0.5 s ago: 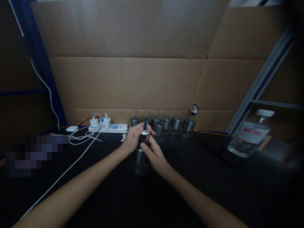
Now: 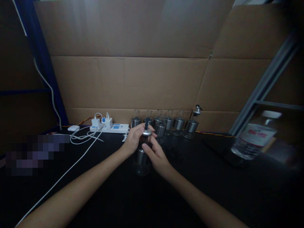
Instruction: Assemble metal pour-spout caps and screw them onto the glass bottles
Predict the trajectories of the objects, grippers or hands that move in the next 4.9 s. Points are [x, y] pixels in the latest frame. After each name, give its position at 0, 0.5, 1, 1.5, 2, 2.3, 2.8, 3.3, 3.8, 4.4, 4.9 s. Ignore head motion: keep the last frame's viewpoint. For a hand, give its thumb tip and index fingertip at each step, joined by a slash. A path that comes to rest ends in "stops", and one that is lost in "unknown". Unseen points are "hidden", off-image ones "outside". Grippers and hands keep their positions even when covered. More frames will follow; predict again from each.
glass bottle with steel sleeve and pour spout: [143, 158] [143, 157] [143, 158] [142, 154] [153, 145] [179, 130] [198, 130] [195, 131] stops
left hand: [145, 126]/[154, 131] [146, 128]/[155, 129] [147, 128]/[154, 129] [134, 138]/[142, 136] [141, 143]/[148, 138] [158, 164]/[158, 141] [161, 178]/[172, 165] [161, 178]/[171, 168] [161, 178]/[170, 168] [161, 178]/[170, 168] [161, 179]/[169, 170]
right hand: [143, 144]/[141, 132] [143, 144]/[140, 132] [142, 146]/[141, 133] [134, 161]/[140, 141] [144, 146]/[151, 137] [168, 128]/[178, 124] [187, 126]/[202, 125] [187, 131]/[200, 130] [186, 135]/[196, 131] [180, 128]/[188, 118] [158, 135]/[158, 123]

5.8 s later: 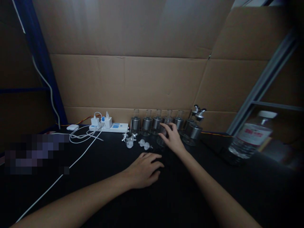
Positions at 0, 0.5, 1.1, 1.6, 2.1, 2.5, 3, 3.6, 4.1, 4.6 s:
glass bottle with steel sleeve: [164, 132] [164, 128] [155, 133] [170, 131] stops
metal pour-spout cap: [130, 143] hidden hidden hidden hidden hidden [130, 140] [134, 138] [136, 140] [136, 138]
left hand: [159, 172]/[165, 166] [139, 140]/[142, 139] [141, 140]/[143, 137] [144, 143]/[148, 143] [148, 156]/[155, 148] [146, 154]/[151, 150] [129, 134]/[133, 134] [140, 139]/[135, 129] [141, 139]/[142, 143] [143, 140]/[141, 139]
right hand: [162, 133]/[161, 124] [162, 130]/[167, 118] [153, 136]/[155, 123] [167, 131]/[169, 121] [165, 132]/[166, 123] [164, 130]/[161, 123] [148, 142]/[144, 142] [137, 161]/[133, 162] [152, 140]/[146, 135] [151, 140]/[145, 138]

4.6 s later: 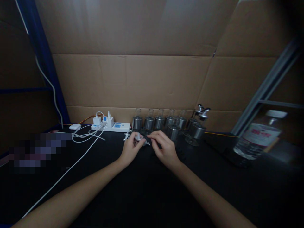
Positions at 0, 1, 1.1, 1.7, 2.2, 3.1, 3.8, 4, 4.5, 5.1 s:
metal pour-spout cap: [138, 137] [141, 140] [142, 140] [145, 142] [146, 144] [145, 144] [145, 145] [145, 145] [142, 144] [144, 145]
left hand: [144, 140]/[142, 139] [146, 144]/[146, 137] [147, 145]/[146, 138] [150, 148]/[144, 144] [151, 150]/[145, 148] [150, 149]/[147, 146] [151, 150]/[145, 145] [151, 149]/[146, 145] [149, 148]/[145, 136] [152, 152]/[149, 137]
right hand: [154, 140]/[147, 138] [155, 137]/[151, 136] [155, 136]/[152, 134] [151, 137]/[151, 135] [150, 138]/[150, 137] [144, 144]/[148, 137] [145, 142]/[146, 137] [145, 142]/[146, 138] [147, 141]/[145, 135] [160, 131]/[157, 129]

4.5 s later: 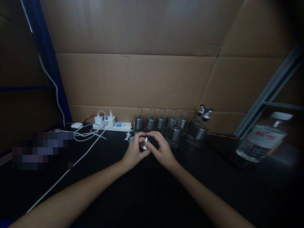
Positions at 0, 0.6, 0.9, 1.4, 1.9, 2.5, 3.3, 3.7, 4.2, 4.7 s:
small black spout lid: hidden hidden hidden hidden hidden [152, 145] [150, 140] stops
left hand: [151, 148]/[147, 136] [153, 152]/[151, 137] [154, 152]/[152, 138] [154, 152]/[151, 139] [153, 152]/[149, 139] [150, 148]/[150, 139] [149, 145]/[149, 132] stops
right hand: [149, 141]/[147, 135] [162, 131]/[159, 129] [158, 146]/[155, 143] [154, 158]/[151, 155] [154, 155]/[151, 154] [153, 144]/[155, 143] [153, 141]/[150, 136] stops

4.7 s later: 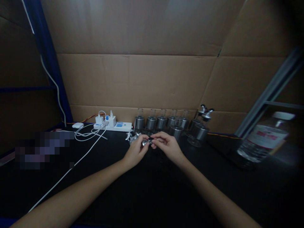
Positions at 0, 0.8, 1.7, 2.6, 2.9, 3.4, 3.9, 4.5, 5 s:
left hand: [148, 143]/[151, 139] [149, 143]/[152, 138] [150, 145]/[153, 143] [150, 146]/[150, 148] stops

